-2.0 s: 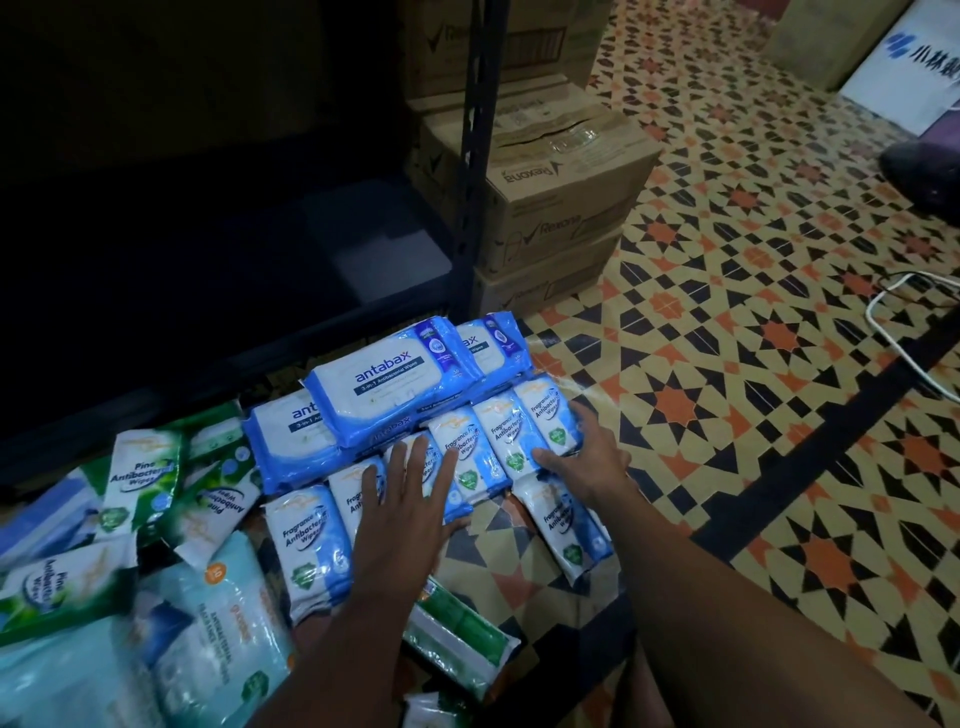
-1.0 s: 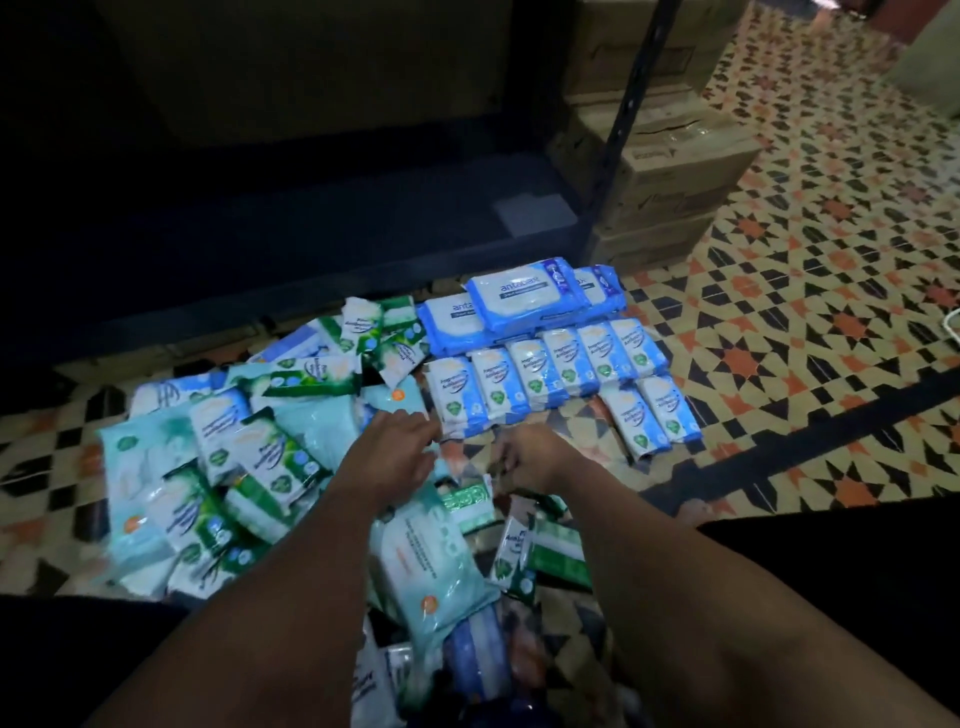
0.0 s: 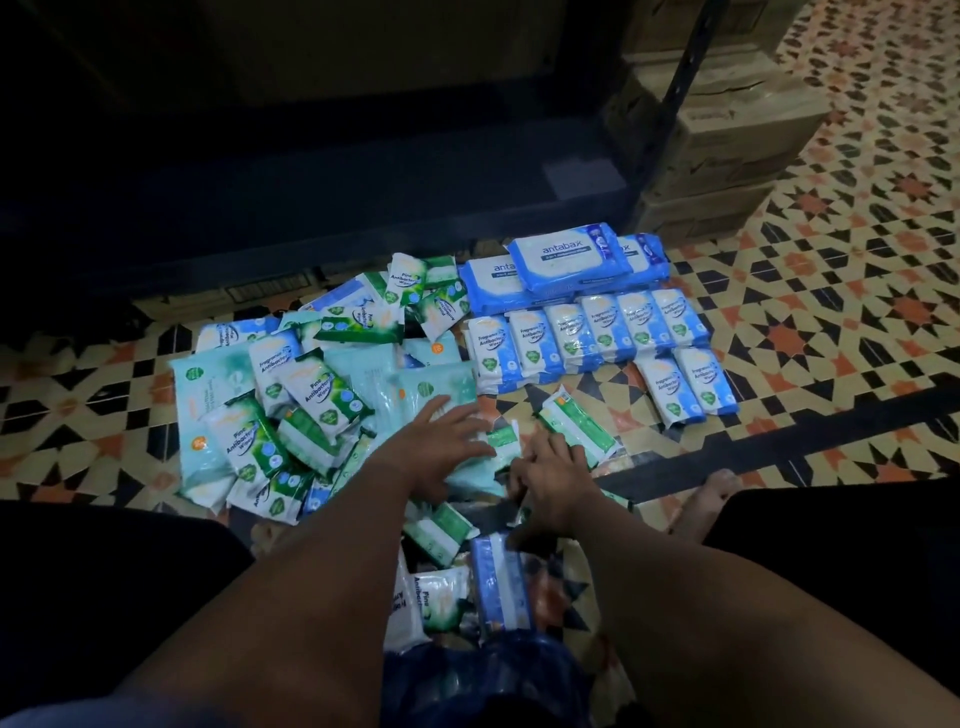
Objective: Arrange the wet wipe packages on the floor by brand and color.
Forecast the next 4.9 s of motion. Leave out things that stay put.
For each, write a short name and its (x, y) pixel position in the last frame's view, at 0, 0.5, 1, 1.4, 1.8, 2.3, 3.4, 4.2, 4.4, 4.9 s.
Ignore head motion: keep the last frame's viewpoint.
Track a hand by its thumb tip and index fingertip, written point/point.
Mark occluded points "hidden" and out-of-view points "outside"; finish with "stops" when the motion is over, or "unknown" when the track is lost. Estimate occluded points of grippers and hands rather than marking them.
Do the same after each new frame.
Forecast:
small blue and white wipes pack: (499, 582) (500, 583) (497, 569) (500, 556) (517, 517) (573, 419) (646, 382) (626, 383) stops
small blue and white wipes pack: (402, 606) (402, 606) (408, 615) (404, 602) (436, 525) (515, 412) (601, 393) (593, 401) stops
large teal wipes pack: (435, 417) (446, 401) stops
left hand: (447, 487)/(493, 447) (433, 477)/(416, 424) (410, 559)/(418, 543) (421, 529)/(417, 528) (419, 523)/(418, 494) (507, 426)/(505, 389) (607, 390)/(568, 359) (595, 400)/(572, 400) (595, 399)/(564, 394) (598, 394)/(566, 392)
right hand: (507, 547)/(517, 491) (507, 578)/(503, 533) (505, 555)/(496, 525) (508, 545)/(504, 514) (523, 500)/(520, 479) (582, 420)/(571, 418) (645, 387)/(662, 375) (637, 389)/(654, 376) (636, 388)/(650, 376) (638, 386)/(658, 369)

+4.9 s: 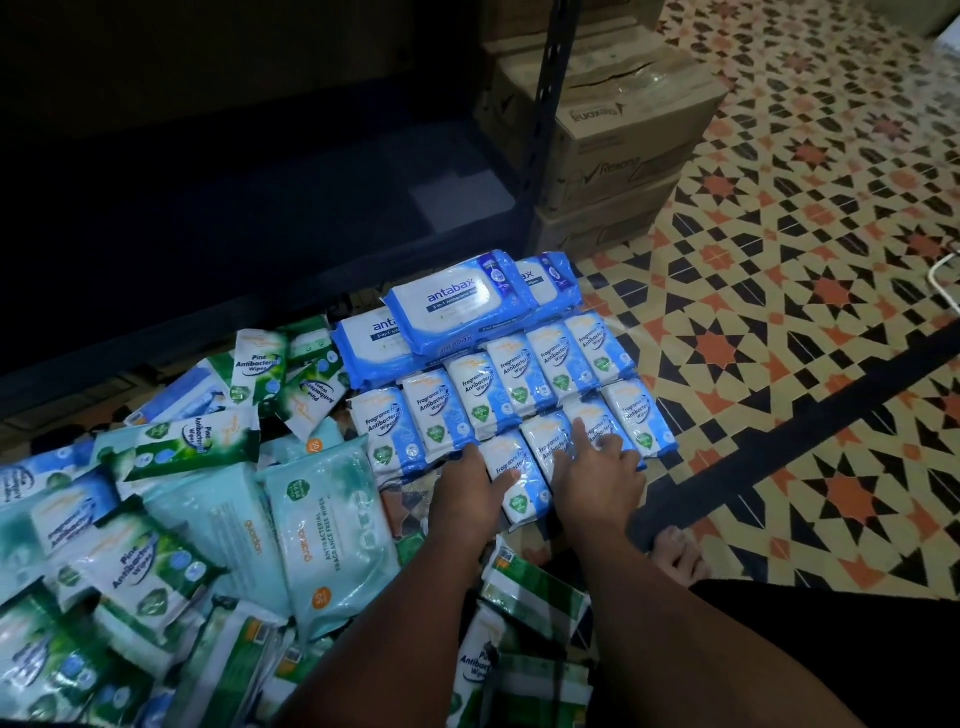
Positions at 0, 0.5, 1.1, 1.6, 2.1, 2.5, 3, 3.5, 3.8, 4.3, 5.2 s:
small blue and white wipes pack: (72, 525) (72, 525) (75, 526) (77, 526) (55, 505) (19, 464) (217, 436) (425, 483) (438, 484) (422, 519) (433, 522)
small blue and white wipes pack: hidden hidden (144, 400) (152, 402) (135, 405) (81, 402) (291, 400) (483, 457) (486, 466) (464, 506) (461, 502)
left hand: (519, 466)/(483, 467) (399, 439)/(387, 460) (67, 471)/(60, 451) (89, 503)/(75, 483) (57, 480)/(27, 467) (25, 438)/outside (207, 399)/(166, 389) (408, 464)/(386, 422) (428, 485)/(413, 446) (404, 520)/(378, 476) (390, 513)/(390, 466)
right hand: (564, 447)/(585, 419) (452, 427)/(455, 423) (253, 399)/(203, 381) (213, 397)/(194, 411) (206, 397)/(185, 409) (117, 368)/(121, 357) (357, 383)/(342, 370) (499, 450)/(509, 391) (494, 455)/(500, 415) (467, 480)/(461, 455) (484, 494)/(466, 459)

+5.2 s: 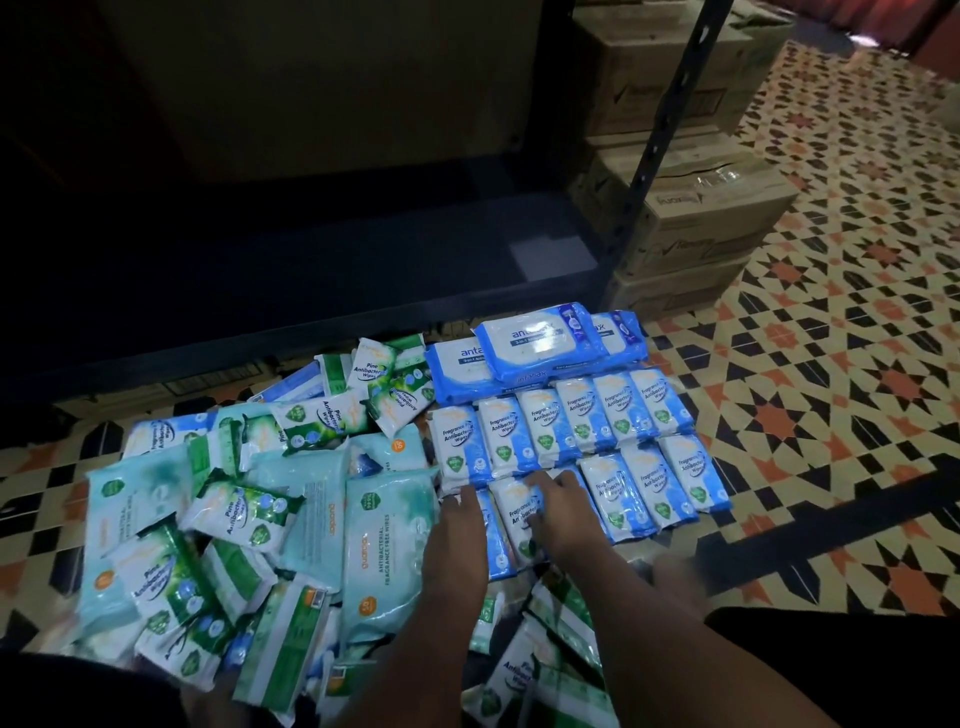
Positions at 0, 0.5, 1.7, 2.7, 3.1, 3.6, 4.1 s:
small blue and white wipes pack: hidden hidden hidden (256, 515) (259, 508) (262, 499) (280, 502)
large teal wipes pack: (387, 552) (387, 552) (388, 494) (301, 374) (317, 390) (336, 391) (336, 391)
large teal wipes pack: (309, 510) hidden (295, 474) (167, 457) (156, 475) stops
left hand: (457, 514)/(461, 473) (369, 447)/(370, 436) (319, 429)/(234, 400) (200, 427)/(150, 405) (276, 503)/(269, 500) (285, 538)/(264, 510) (327, 531)/(270, 506)
right hand: (540, 517)/(526, 482) (466, 478)/(471, 455) (344, 496)/(383, 407) (309, 421)/(250, 366) (320, 450)/(287, 390) (332, 496)/(375, 466) (352, 484)/(379, 466)

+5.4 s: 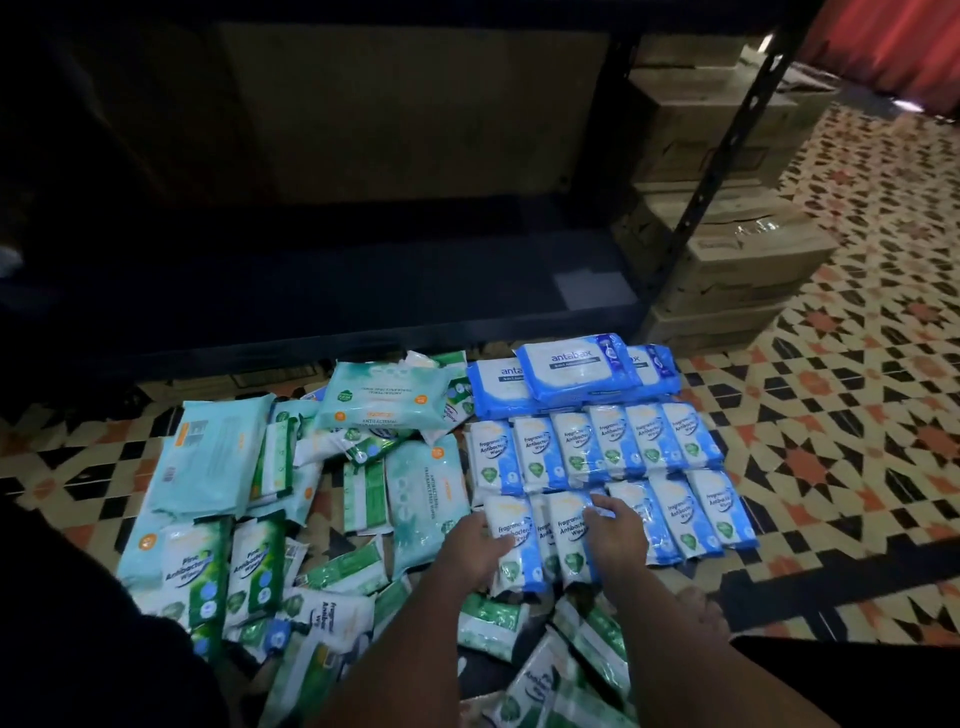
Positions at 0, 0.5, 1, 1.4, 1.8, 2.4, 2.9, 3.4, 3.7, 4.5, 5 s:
small blue and white wipes pack: (574, 536) (577, 537) (710, 512) (720, 502) (709, 495) (723, 497) stops
small blue and white wipes pack: (514, 543) (533, 537) (661, 520) (683, 512) (682, 508) stops
small blue and white wipes pack: (319, 620) (319, 620) (319, 620) (319, 620) (319, 620) (319, 620) (319, 620) (319, 620) (319, 620) (332, 571) (333, 379)
left hand: (514, 540)/(502, 532) (535, 529)/(527, 523) (660, 515)/(652, 504) (682, 509)/(665, 513) (684, 510)/(663, 505) (594, 477)/(582, 479) (414, 481)/(415, 485) (257, 475)/(270, 470) (273, 574)/(285, 532) (115, 538)/(134, 496) (145, 455)/(143, 440)
right hand: (590, 509)/(592, 499) (597, 512)/(592, 503) (738, 498)/(728, 481) (748, 485)/(737, 469) (724, 475)/(731, 471) (660, 468)/(670, 459) (536, 480)/(536, 479) (425, 455)/(426, 454) (340, 543)/(356, 520) (324, 579)/(339, 556) (352, 370)/(344, 356)

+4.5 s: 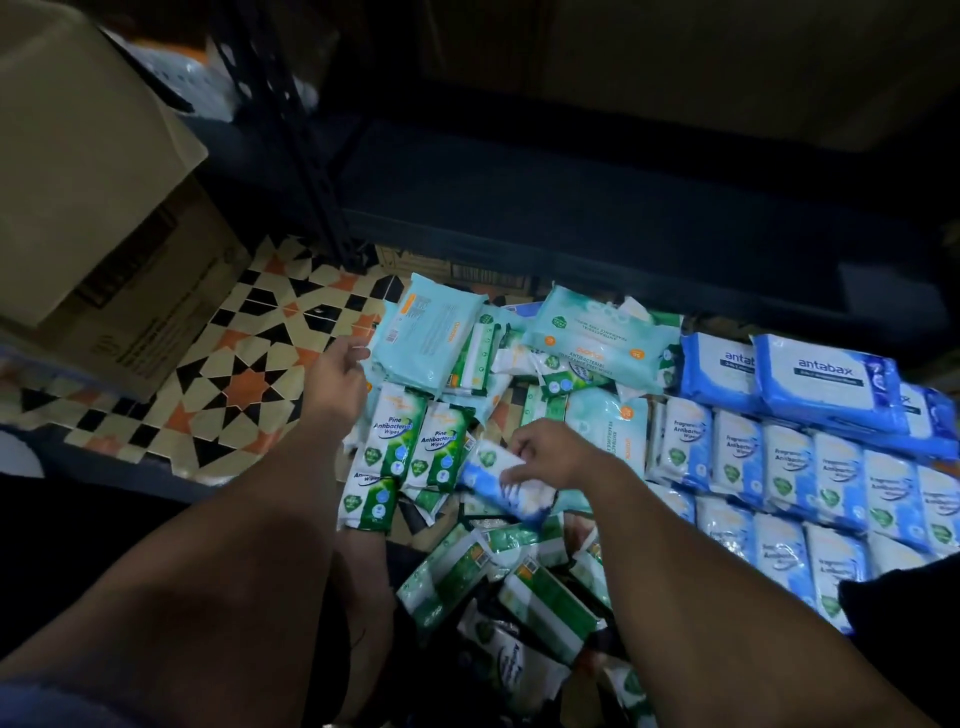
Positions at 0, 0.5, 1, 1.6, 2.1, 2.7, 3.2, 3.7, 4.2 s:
small blue and white wipes pack: (507, 480) (562, 302) (579, 325) (569, 384) (568, 452) (554, 365) (549, 353) (565, 361) (689, 392)
small blue and white wipes pack: hidden hidden hidden (445, 301) (445, 301) (455, 302) (454, 305) (447, 278) (554, 328)
large teal wipes pack: (600, 338) (600, 338) (557, 323) (559, 365) (559, 435) (590, 468) stops
large teal wipes pack: (426, 333) (426, 333) (438, 325) (492, 369) (491, 438) (490, 448) stops
left hand: (346, 375)/(364, 345) (381, 313)/(379, 299) (469, 351)/(424, 294) (526, 410)/(481, 330) (519, 434)/(475, 380) (423, 315)/(438, 273) (454, 323)/(452, 293) (442, 297)/(445, 269) (560, 312)/(533, 293)
right hand: (499, 484)/(516, 470) (587, 299)/(578, 280) (558, 374)/(599, 302) (555, 419)/(602, 357) (546, 469)/(600, 439) (552, 368)/(575, 339) (552, 350)/(556, 318) (561, 362)/(571, 327) (682, 385)/(721, 368)

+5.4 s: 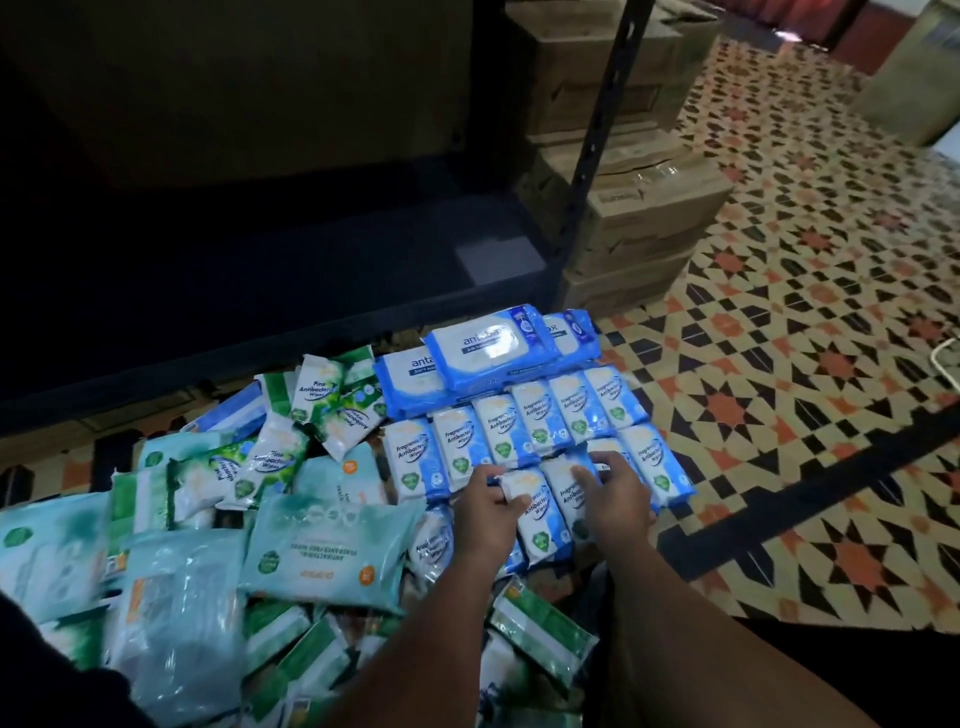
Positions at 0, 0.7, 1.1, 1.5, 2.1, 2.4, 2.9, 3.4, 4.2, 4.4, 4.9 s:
small blue and white wipes pack: (574, 492) (567, 489) (567, 482) (522, 507) hidden hidden hidden hidden hidden hidden hidden
small blue and white wipes pack: (535, 515) (530, 509) (529, 509) (492, 527) hidden hidden hidden hidden hidden hidden hidden
green and white wipes pack: (270, 459) (270, 459) (270, 459) (270, 459) (276, 444) (280, 451) (175, 429) (175, 442) hidden hidden hidden
green and white wipes pack: (315, 387) (315, 387) (315, 387) (315, 387) (315, 387) (321, 377) (315, 383) (356, 389) (311, 442) hidden hidden
large teal wipes pack: (183, 449) (183, 449) (183, 449) (183, 449) (183, 449) (183, 449) (183, 449) (183, 449) (183, 449) (188, 464) (199, 465)
left hand: (530, 494)/(508, 473) (518, 494)/(495, 473) (520, 498)/(500, 477) (449, 472)/(453, 461) (270, 452)/(224, 430) (279, 469)/(227, 443) (182, 431)/(171, 433) (182, 440)/(183, 437) (222, 421)/(216, 421) (208, 469)/(111, 438) (223, 486)/(118, 439)
right hand: (576, 465)/(587, 463) (576, 481)/(589, 467) (571, 483)/(580, 469) (531, 455)/(531, 453) (364, 432)/(308, 385) (347, 408)/(284, 394) (314, 407)/(298, 368) (329, 400)/(365, 354) (290, 399)/(299, 362) (240, 419)/(228, 394) (262, 419)/(209, 394)

